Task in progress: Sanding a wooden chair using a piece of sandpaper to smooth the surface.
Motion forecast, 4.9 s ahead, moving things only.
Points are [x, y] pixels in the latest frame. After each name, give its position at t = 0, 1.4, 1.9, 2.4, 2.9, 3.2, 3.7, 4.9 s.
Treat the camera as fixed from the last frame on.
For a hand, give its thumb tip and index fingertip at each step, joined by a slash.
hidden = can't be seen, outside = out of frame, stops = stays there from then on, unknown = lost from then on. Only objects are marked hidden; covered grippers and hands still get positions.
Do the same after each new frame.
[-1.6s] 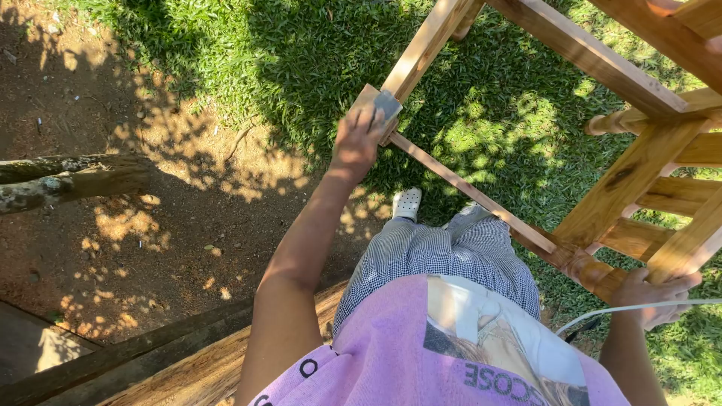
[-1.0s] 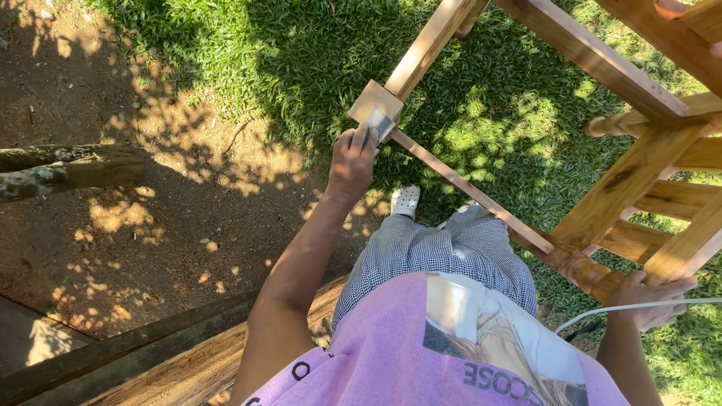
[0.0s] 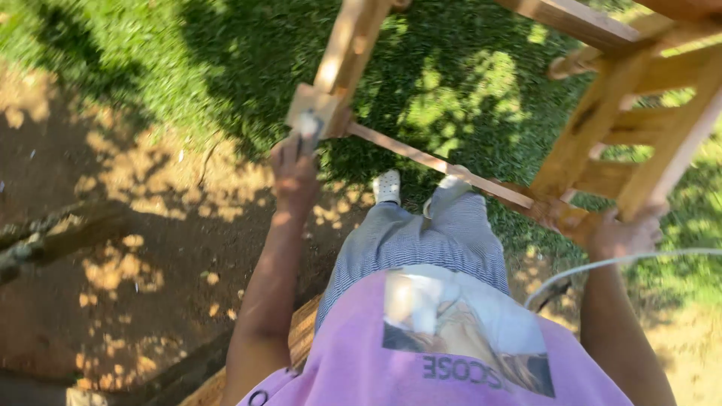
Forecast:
gray sandpaper piece: [309, 126] [626, 251] [649, 272] [653, 237] [641, 247] [471, 204] [327, 233] [285, 95]
wooden chair frame: [564, 79] [564, 79] [564, 79] [564, 79] [564, 79] [564, 79] [564, 79] [475, 158]
left hand: [306, 155]/[307, 133] [599, 257]/[626, 252] [621, 278]/[649, 272] [624, 251]/[651, 238] [613, 259]/[642, 249] [471, 207]/[463, 193] [317, 240]/[323, 220] [290, 88]/[302, 85]
right hand: [616, 212]/[671, 207] [602, 275]/[641, 259] [605, 282]/[626, 258] [615, 282]/[624, 254] [625, 282]/[631, 255] [645, 269]/[641, 245] [633, 233]/[635, 219] [607, 212]/[606, 207]

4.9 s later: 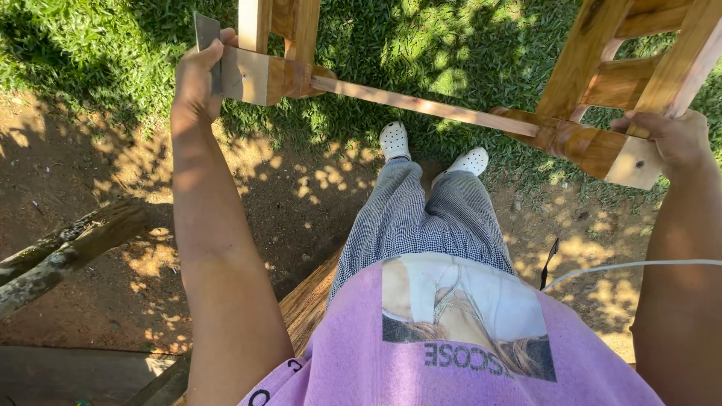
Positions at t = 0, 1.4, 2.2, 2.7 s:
gray sandpaper piece: [209, 47] [301, 180] [292, 203] [291, 209]
wooden chair frame: [451, 79] [481, 148] [458, 168] [477, 117]
left hand: [210, 37]/[227, 31] [316, 184]/[310, 188] [303, 209]/[300, 207] [302, 214]/[303, 211]
right hand: [630, 115]/[629, 109] [626, 191]/[635, 192] [565, 247]/[570, 243] [567, 237]/[570, 239]

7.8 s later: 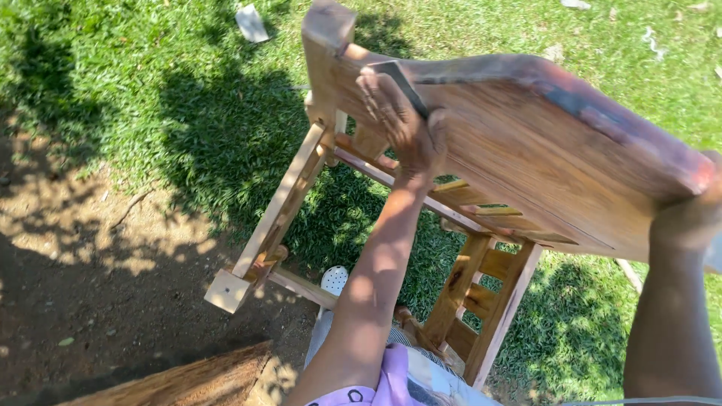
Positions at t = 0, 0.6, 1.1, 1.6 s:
gray sandpaper piece: [400, 86] [496, 112] [523, 145] [546, 159]
left hand: [453, 113]/[392, 79] [529, 146]/[475, 109] [539, 170]/[497, 135] [560, 185]/[526, 150]

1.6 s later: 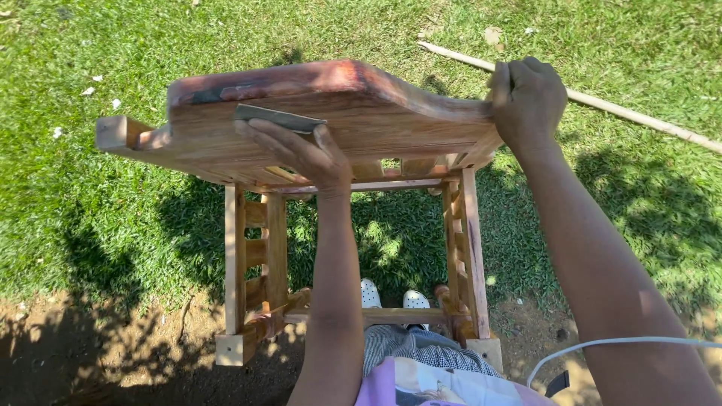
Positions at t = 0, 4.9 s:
gray sandpaper piece: [280, 118] [193, 165]
left hand: [316, 127]/[254, 124] [183, 166]/[199, 170]

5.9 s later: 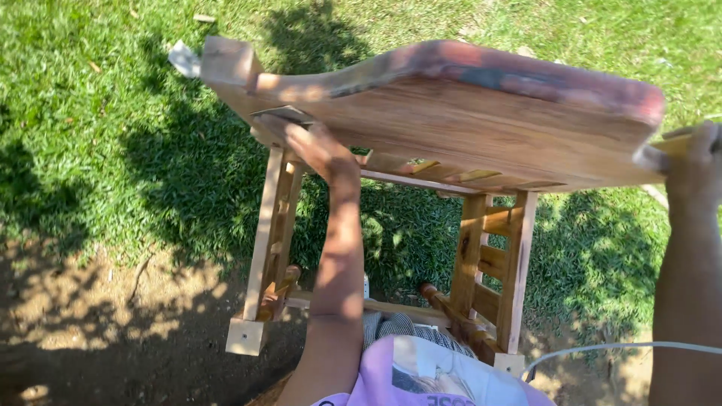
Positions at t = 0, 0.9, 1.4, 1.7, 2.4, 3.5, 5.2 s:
gray sandpaper piece: [284, 116] [566, 138] [641, 188] [653, 191] [659, 191] [669, 230] [463, 367]
left hand: [325, 125]/[288, 123] [555, 176]/[577, 136] [626, 176]/[662, 163] [645, 183]/[685, 174] [649, 185]/[683, 179] [643, 230]/[686, 216] [459, 356]/[452, 358]

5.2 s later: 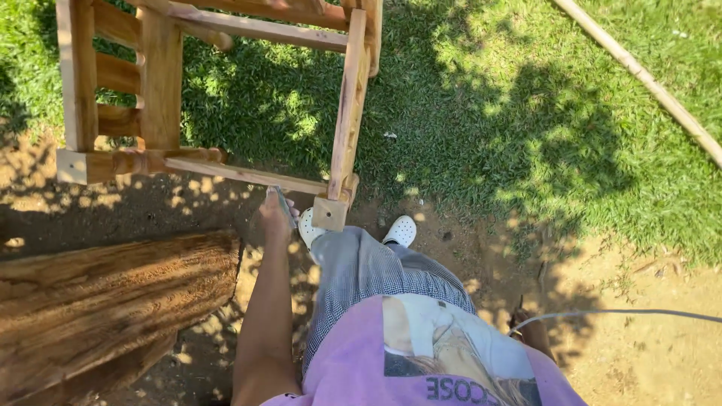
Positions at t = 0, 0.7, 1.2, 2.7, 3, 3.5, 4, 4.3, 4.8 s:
gray sandpaper piece: [284, 206] [283, 98] outside outside outside outside outside outside outside
left hand: [270, 192]/[280, 200] [300, 98]/[275, 82] outside outside outside outside outside outside outside
right hand: [519, 405]/[517, 384] [594, 159]/[585, 152] outside outside outside outside outside outside outside

